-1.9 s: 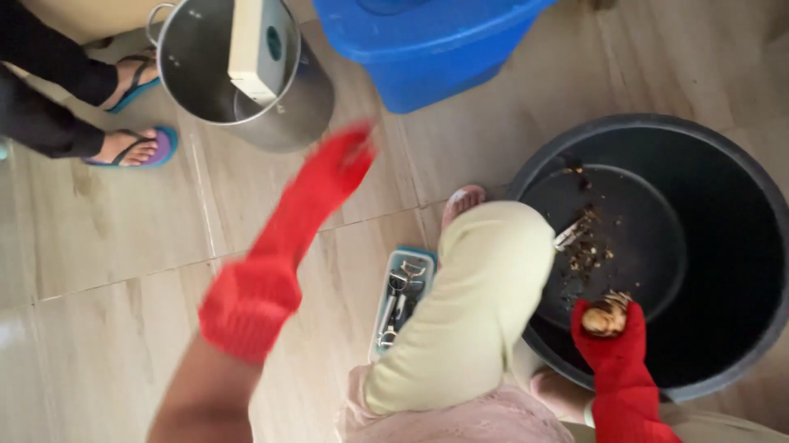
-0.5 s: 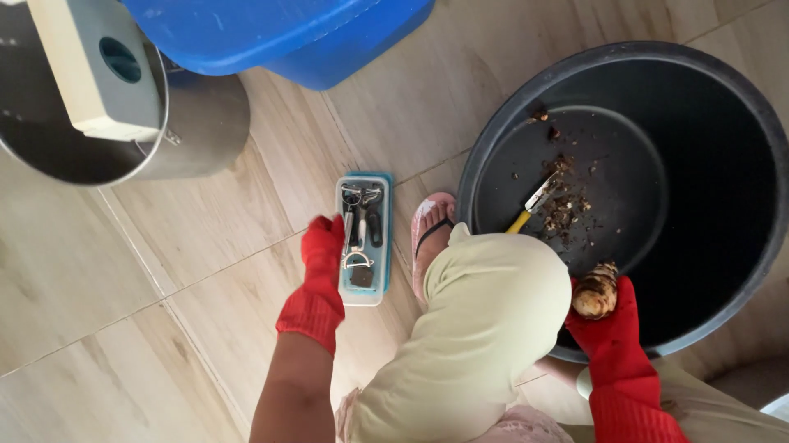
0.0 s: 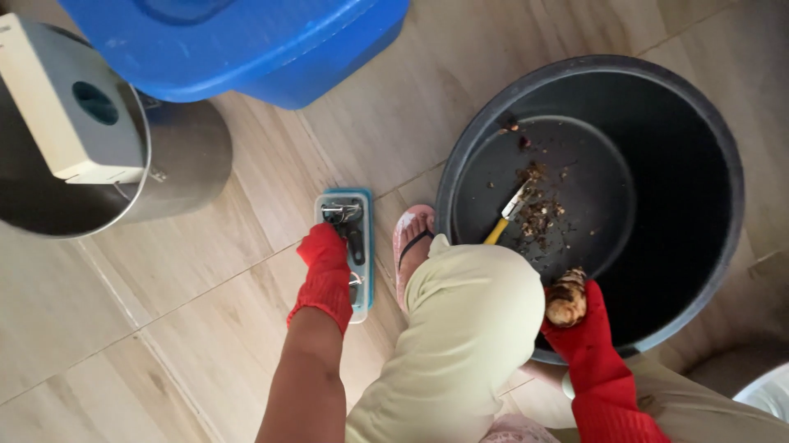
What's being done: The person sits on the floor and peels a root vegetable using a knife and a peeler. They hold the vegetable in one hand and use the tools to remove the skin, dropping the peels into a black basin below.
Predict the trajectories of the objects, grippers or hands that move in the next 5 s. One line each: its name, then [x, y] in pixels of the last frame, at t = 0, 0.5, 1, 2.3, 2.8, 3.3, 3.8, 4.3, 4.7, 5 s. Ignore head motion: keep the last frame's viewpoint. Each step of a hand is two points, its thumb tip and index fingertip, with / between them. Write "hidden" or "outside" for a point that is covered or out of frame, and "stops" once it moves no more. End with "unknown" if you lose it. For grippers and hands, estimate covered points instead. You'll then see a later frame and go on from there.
taro root: [566, 298] [597, 295] [692, 315] [758, 371] [733, 389] [731, 364] [732, 363] [734, 370] [738, 365] [722, 364]
metal Y-shaped peeler: [335, 221] [391, 192] [640, 241] [742, 362] [731, 378] [695, 288] [692, 260] [684, 336] [690, 285] [688, 314]
left hand: [337, 238]/[332, 238] [385, 202]/[379, 186] [630, 228]/[653, 209] outside/[717, 325] outside/[757, 327] [752, 271]/[719, 251] [752, 250]/[730, 231] [749, 301]/[740, 273] [746, 269]/[711, 252] [759, 295]/[727, 276]
right hand: [586, 286]/[556, 279] [623, 285]/[602, 271] [746, 305]/[697, 291] outside/[745, 339] outside/[729, 334] [783, 353]/[719, 330] [780, 358]/[713, 336] [778, 368]/[738, 344] outside/[718, 339] [773, 356]/[714, 337]

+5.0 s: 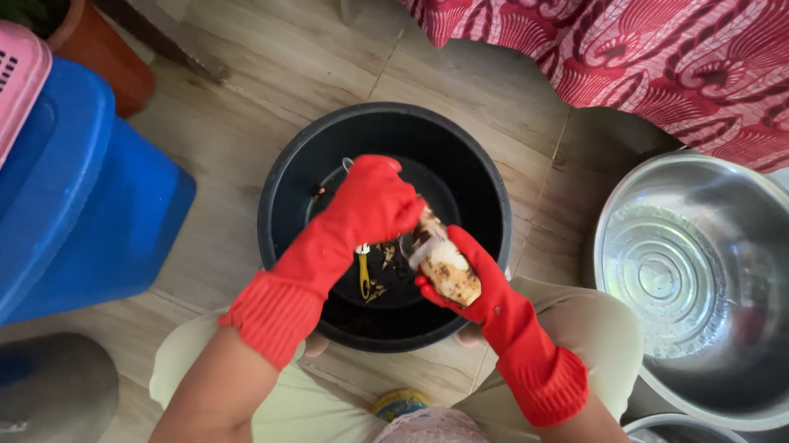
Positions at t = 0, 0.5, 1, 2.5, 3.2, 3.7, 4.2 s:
taro root: [446, 261] [445, 266] [452, 269] [457, 273] [455, 272] [453, 268] [446, 269]
metal Y-shaped peeler: [414, 245] [401, 229] [397, 229] [414, 242] [410, 242] [396, 212] [402, 214]
left hand: [422, 209]/[404, 210] [407, 197]/[385, 200] [401, 200]/[379, 206] [412, 197]/[395, 200] [412, 202]/[394, 208] [393, 185]/[368, 196] [399, 188]/[371, 199]
right hand: [457, 236]/[435, 248] [454, 240]/[425, 268] [462, 243]/[422, 272] [469, 245]/[430, 278] [471, 242]/[432, 272] [471, 232]/[452, 274] [464, 249]/[420, 263]

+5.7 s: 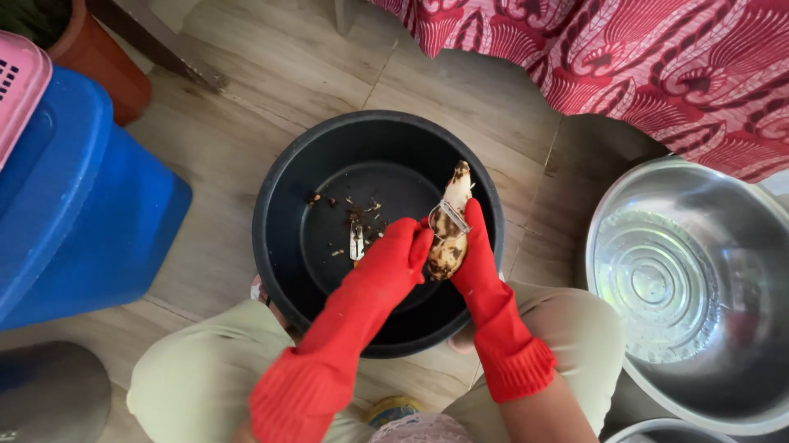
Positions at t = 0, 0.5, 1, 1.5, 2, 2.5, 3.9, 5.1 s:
metal Y-shaped peeler: [443, 223] [429, 243] [429, 259] [437, 218] [415, 269] [416, 244] [436, 247] [443, 251]
left hand: [429, 240]/[421, 247] [423, 268]/[419, 278] [423, 272]/[421, 287] [425, 234]/[427, 245] [404, 284]/[407, 296] [414, 259]/[417, 268] [427, 259]/[421, 265] [437, 267]/[423, 272]
right hand: [470, 208]/[436, 205] [470, 205]/[446, 197] [470, 205]/[471, 187] [460, 212]/[453, 196] [460, 211]/[448, 201] [452, 208]/[438, 194] [457, 205]/[436, 206] [477, 208]/[468, 194]

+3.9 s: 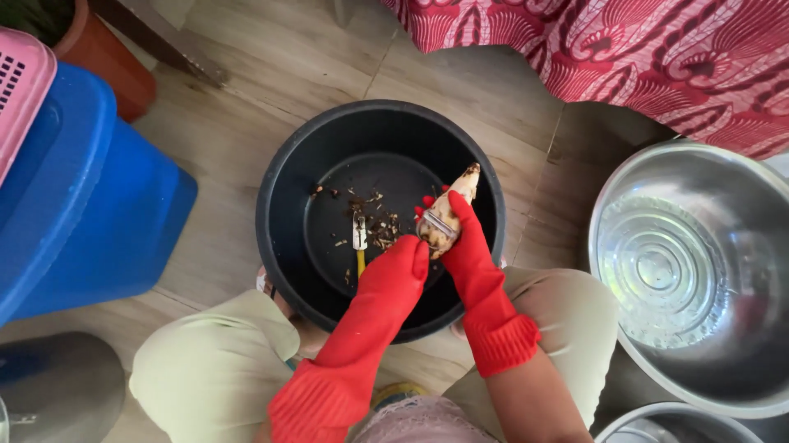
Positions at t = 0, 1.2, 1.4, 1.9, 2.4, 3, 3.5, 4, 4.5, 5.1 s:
taro root: [449, 214] [459, 213] [477, 201] [473, 178] [486, 171] [510, 168] [509, 165] [509, 167] [497, 156] [456, 174]
metal Y-shaped peeler: [434, 234] [442, 238] [403, 267] [430, 207] [439, 193] [443, 195] [438, 192] [436, 190] [411, 187] [421, 182]
left hand: [425, 245]/[420, 252] [435, 253]/[423, 259] [393, 272]/[393, 276] [422, 183]/[409, 214] [431, 150]/[407, 186] [434, 153]/[416, 190] [432, 154]/[421, 191] [429, 147]/[417, 200] [401, 162]/[392, 202] [424, 142]/[394, 166]
right hand: [455, 192]/[435, 194] [474, 194]/[466, 182] [477, 191]/[466, 171] [490, 144]/[461, 146] [500, 150]/[488, 136] [520, 159]/[514, 131] [527, 163]/[510, 127] [542, 165]/[513, 122] [542, 131]/[505, 117] [465, 139]/[443, 150]

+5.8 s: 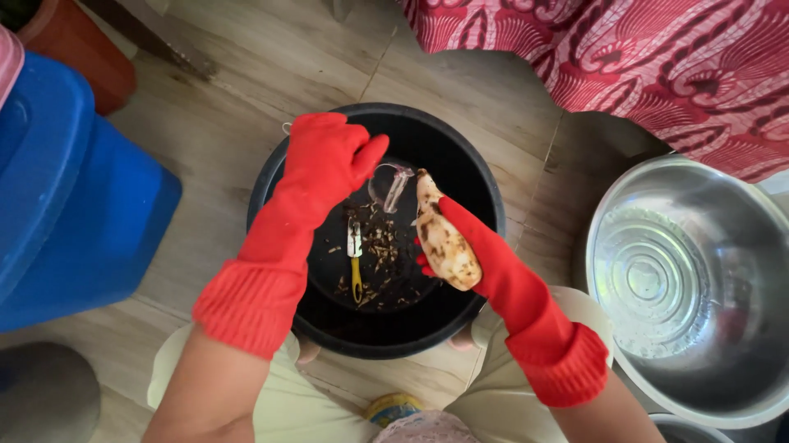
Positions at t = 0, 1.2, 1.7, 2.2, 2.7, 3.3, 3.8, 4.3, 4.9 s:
taro root: [444, 237] [437, 236] [445, 241] [441, 229] [445, 254] [440, 237] [442, 235] [448, 248] [441, 265]
metal Y-shaped peeler: [387, 185] [405, 215] [393, 207] [395, 201] [441, 263] [422, 242] [424, 243] [428, 250] [429, 267]
left hand: [400, 153]/[371, 166] [413, 180]/[380, 193] [407, 174]/[383, 176] [399, 171]/[368, 183] [456, 209]/[422, 222] [436, 197]/[401, 207] [437, 197]/[407, 202] [437, 202]/[412, 207] [450, 219]/[412, 229]
right hand: [452, 202]/[425, 228] [447, 203]/[416, 233] [452, 204]/[420, 219] [459, 202]/[431, 201] [444, 204]/[419, 200] [444, 207]/[423, 198] [450, 203]/[431, 199] [433, 221]/[414, 211] [441, 202]/[413, 216]

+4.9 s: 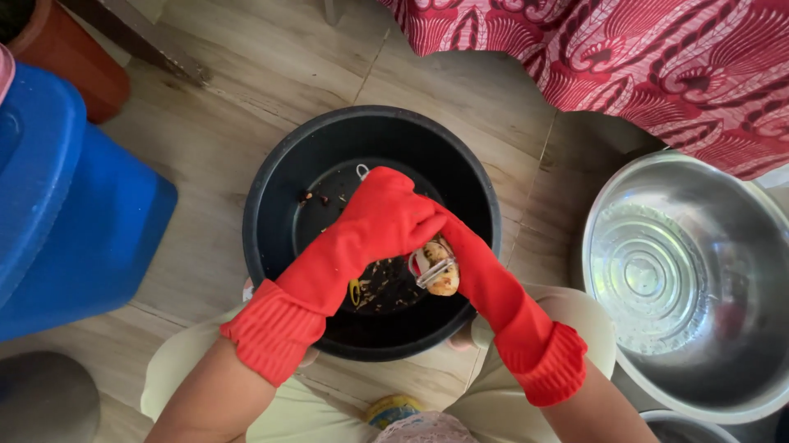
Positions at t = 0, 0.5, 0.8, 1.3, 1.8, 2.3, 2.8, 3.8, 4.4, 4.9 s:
taro root: [439, 263] [437, 244] [436, 253] [440, 248] [445, 241] [426, 257] [425, 250] [430, 245] [437, 253] [444, 253]
metal Y-shaped peeler: [427, 265] [376, 191] [412, 239] [400, 216] [369, 183] [412, 244] [379, 200] [365, 186] [362, 184] [390, 209]
left hand: [447, 217]/[409, 228] [384, 154]/[354, 176] [423, 194]/[392, 201] [407, 176]/[375, 185] [376, 147]/[344, 173] [422, 192]/[392, 202] [385, 172]/[364, 187] [368, 149]/[342, 162] [367, 148]/[341, 161] [393, 170]/[365, 180]
right hand: [437, 201]/[410, 215] [445, 203]/[421, 218] [443, 207]/[426, 200] [440, 208]/[414, 223] [463, 208]/[420, 226] [400, 288]/[407, 205] [409, 289]/[418, 213] [419, 264]/[418, 203] [446, 246]/[412, 237] [457, 231]/[408, 243]

